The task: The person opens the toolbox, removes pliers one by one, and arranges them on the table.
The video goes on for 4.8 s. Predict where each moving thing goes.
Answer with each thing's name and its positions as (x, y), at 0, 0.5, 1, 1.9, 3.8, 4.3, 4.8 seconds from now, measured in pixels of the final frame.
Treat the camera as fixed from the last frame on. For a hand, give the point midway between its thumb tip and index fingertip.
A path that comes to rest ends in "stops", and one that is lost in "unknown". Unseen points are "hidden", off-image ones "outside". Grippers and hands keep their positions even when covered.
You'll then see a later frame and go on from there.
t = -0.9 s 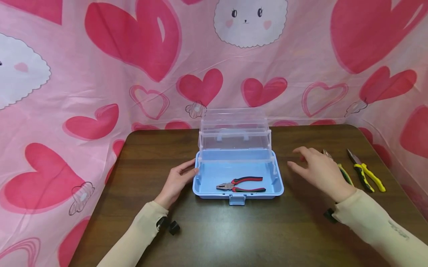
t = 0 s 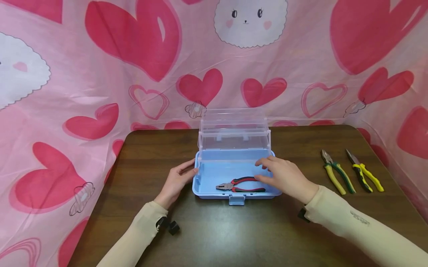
red and black handled pliers: (239, 185) (239, 185) (238, 186) (239, 186) (249, 180) (273, 170) (296, 170)
right hand: (257, 175) (245, 186) (243, 188) (242, 188) (252, 185) (276, 176) (299, 173)

